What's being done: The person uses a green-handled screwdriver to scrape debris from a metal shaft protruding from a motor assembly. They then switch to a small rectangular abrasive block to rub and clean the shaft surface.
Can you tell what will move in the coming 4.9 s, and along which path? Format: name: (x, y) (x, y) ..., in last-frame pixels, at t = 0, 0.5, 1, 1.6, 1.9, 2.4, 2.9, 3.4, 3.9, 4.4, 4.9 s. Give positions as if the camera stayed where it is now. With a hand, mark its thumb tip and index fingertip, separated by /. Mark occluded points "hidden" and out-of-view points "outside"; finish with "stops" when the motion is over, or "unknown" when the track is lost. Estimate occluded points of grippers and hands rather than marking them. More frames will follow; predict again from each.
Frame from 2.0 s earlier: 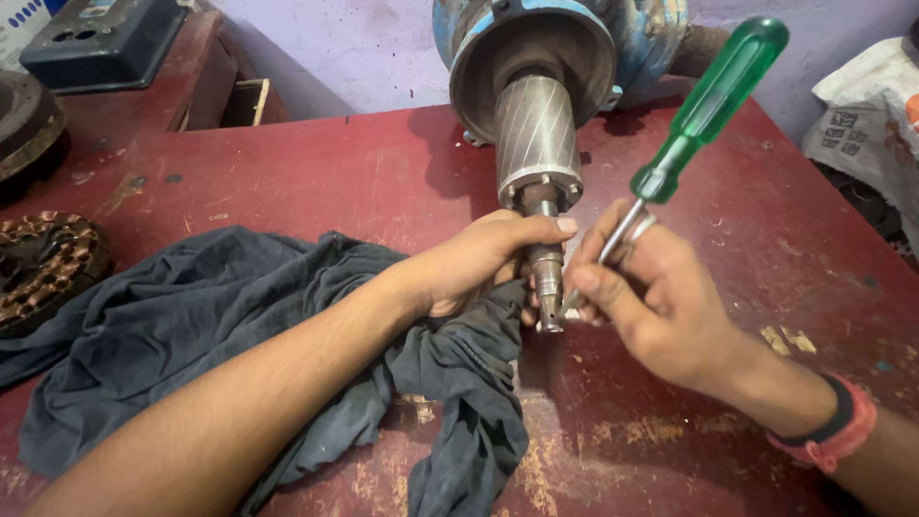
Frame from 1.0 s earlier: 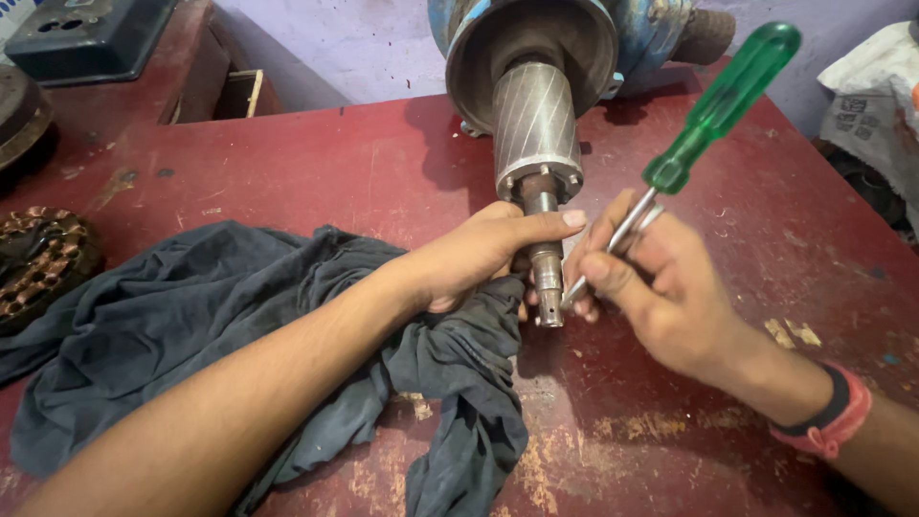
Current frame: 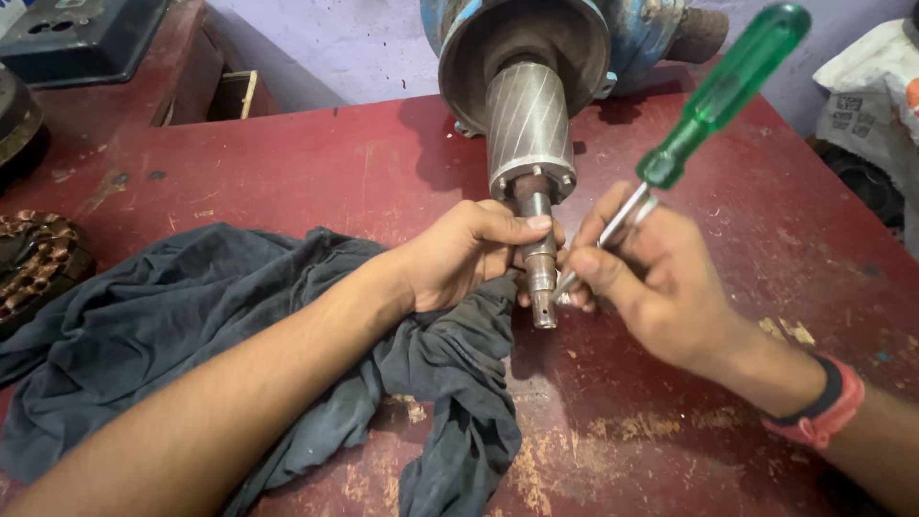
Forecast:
green-handled screwdriver: (668, 159) (640, 172) (638, 169) (642, 185) (636, 191) (645, 168) (643, 161) (640, 157) (630, 158) (630, 163) (645, 171)
left hand: (542, 217)/(560, 245) (540, 217)/(548, 253) (537, 228)/(559, 242) (545, 239)/(541, 272) (544, 238)/(536, 252) (544, 239)/(538, 252) (545, 238)/(551, 260) (544, 238)/(559, 257) (527, 231)/(552, 240) (540, 233)/(551, 252) (543, 232)/(551, 255)
right hand: (578, 261)/(581, 255) (567, 285)/(570, 275) (562, 275)/(568, 266) (557, 286)/(569, 273) (557, 296)/(569, 285) (561, 275)/(574, 260) (564, 264)/(577, 252) (559, 263)/(572, 248) (554, 270)/(567, 257) (551, 274)/(561, 263) (556, 280)/(570, 270)

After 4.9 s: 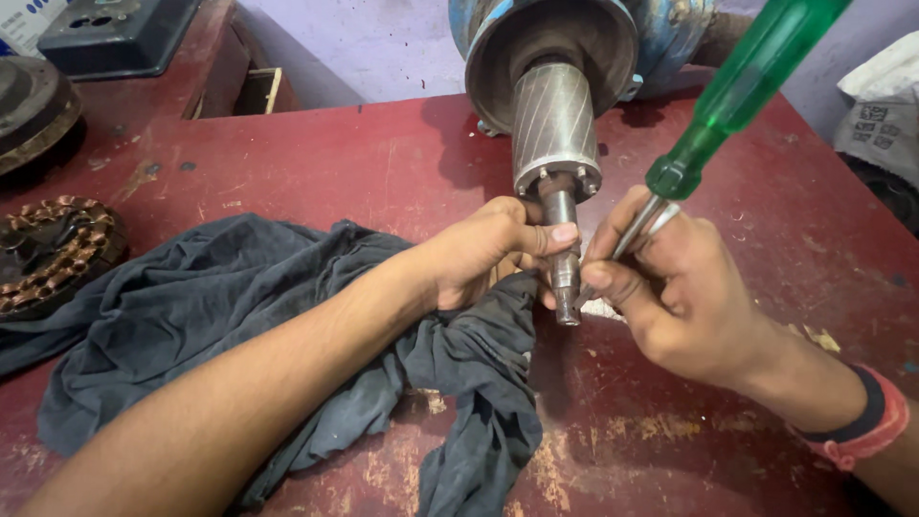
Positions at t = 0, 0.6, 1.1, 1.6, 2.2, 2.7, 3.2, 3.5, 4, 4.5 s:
green-handled screwdriver: (679, 169) (671, 199) (683, 185) (687, 177) (683, 162) (718, 183) (718, 194) (719, 195) (680, 176) (687, 156)
left hand: (571, 229)/(577, 253) (574, 227)/(576, 251) (575, 230)/(581, 247) (570, 229)/(589, 236) (569, 229)/(585, 238) (588, 238)/(588, 248) (584, 238)/(585, 242) (589, 221)/(578, 249) (570, 209)/(581, 235) (564, 208)/(575, 240)
right hand: (585, 275)/(599, 266) (585, 294)/(596, 279) (591, 283)/(606, 267) (594, 274)/(609, 263) (596, 269)/(607, 261) (613, 271)/(622, 257) (611, 276)/(617, 260) (608, 273)/(617, 262) (590, 264)/(606, 253) (590, 254)/(599, 242)

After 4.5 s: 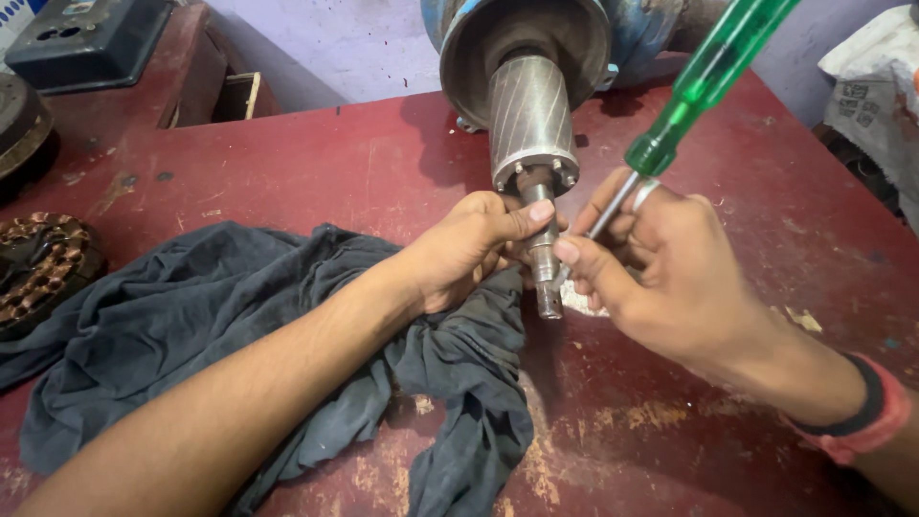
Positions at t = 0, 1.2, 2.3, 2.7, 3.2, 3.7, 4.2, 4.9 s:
green-handled screwdriver: (656, 146) (719, 268) (643, 149) (658, 157) (646, 145) (650, 163) (636, 164) (647, 173)
left hand: (541, 204)/(554, 236) (547, 230)/(553, 236) (549, 239)/(556, 243) (549, 239)/(559, 243) (547, 246)/(559, 247) (546, 235)/(558, 247) (540, 221)/(564, 238) (540, 221)/(562, 234)
right hand: (566, 249)/(575, 237) (585, 288)/(591, 275) (595, 243)/(574, 262) (575, 251)/(563, 265) (570, 246)/(571, 265) (564, 255)/(564, 267) (566, 272)/(567, 282) (567, 269)/(568, 275)

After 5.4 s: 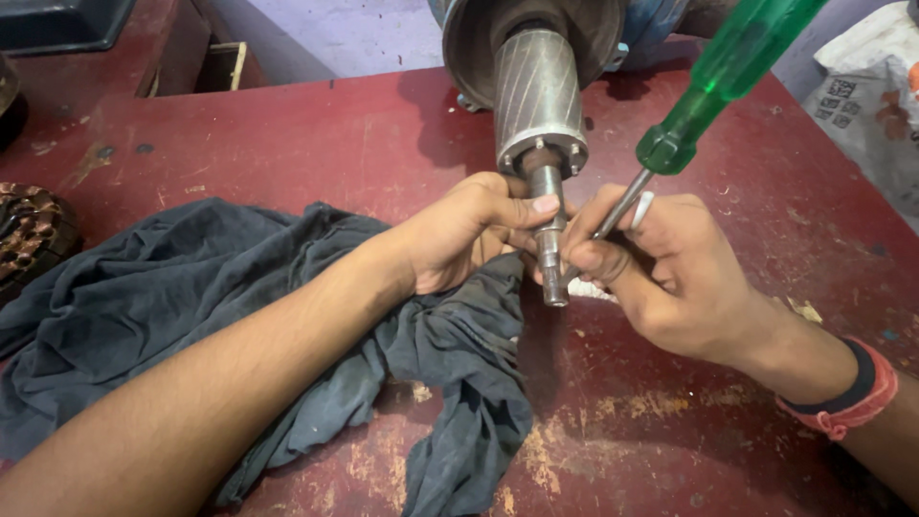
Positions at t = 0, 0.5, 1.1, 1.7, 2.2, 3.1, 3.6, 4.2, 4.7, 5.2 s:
green-handled screwdriver: (671, 144) (682, 125) (675, 134) (684, 136) (669, 139) (636, 140) (633, 147) (618, 138) (663, 128) (695, 150)
right hand: (579, 251)/(583, 260) (582, 234)/(579, 244) (588, 248)/(588, 257) (584, 243)/(590, 252) (578, 246)/(579, 256) (569, 250)/(569, 256) (567, 251)/(567, 257) (564, 252)/(543, 239) (579, 236)/(577, 250) (595, 255)/(582, 250)

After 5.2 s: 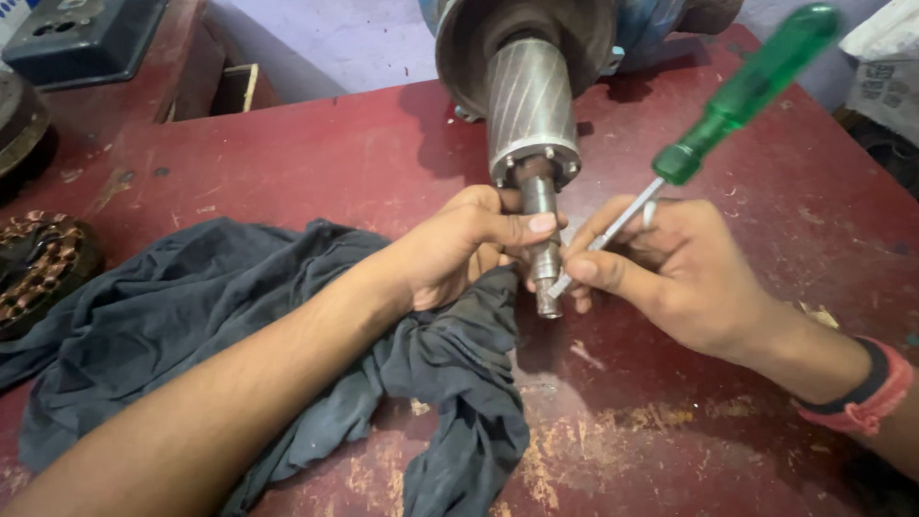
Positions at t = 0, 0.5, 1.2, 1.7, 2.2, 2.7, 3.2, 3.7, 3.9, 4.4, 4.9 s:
green-handled screwdriver: (682, 158) (678, 153) (734, 399) (701, 400) (721, 386) (739, 358) (743, 361) (750, 348) (717, 357) (712, 377) (721, 379)
right hand: (584, 267)/(572, 262) (576, 267)/(571, 267) (575, 317)/(587, 304) (561, 313)/(575, 305) (573, 307)/(587, 303) (578, 310)/(592, 292) (586, 300)/(584, 286) (581, 298)/(580, 284) (564, 293)/(572, 269) (565, 306)/(576, 285) (569, 301)/(584, 289)

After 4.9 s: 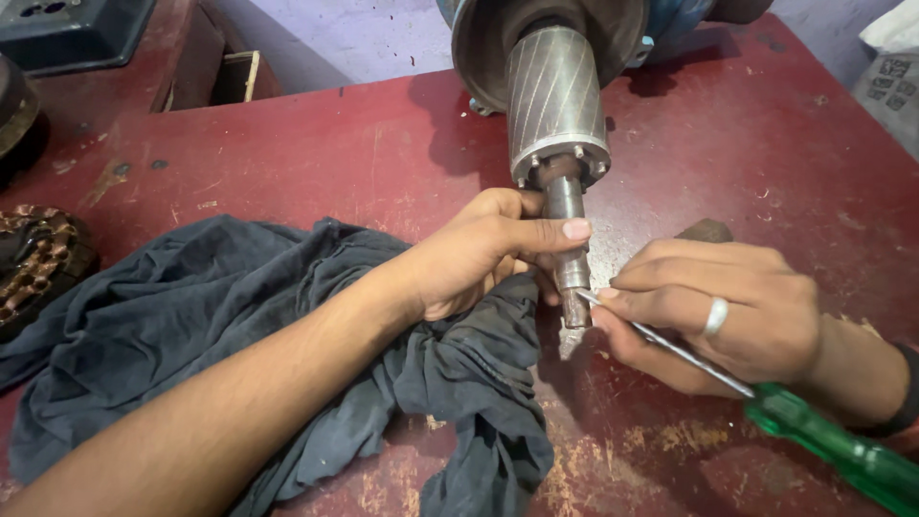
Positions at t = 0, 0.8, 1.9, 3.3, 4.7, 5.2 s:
green-handled screwdriver: (777, 411) (776, 407) (876, 265) outside (868, 343) (821, 375)
metal rotor with shaft: (559, 148) (560, 148) (580, 137) (604, 244) (563, 111) (566, 111)
left hand: (579, 228)/(581, 239) (590, 240)/(579, 255) (589, 218)/(608, 224) (612, 337)/(650, 337) (570, 182)/(599, 215) (569, 209)/(600, 218)
right hand: (601, 315)/(619, 303) (604, 315)/(621, 301) (739, 122)/(765, 110) (738, 319)/(754, 325) (641, 290)/(642, 273) (622, 289)/(628, 270)

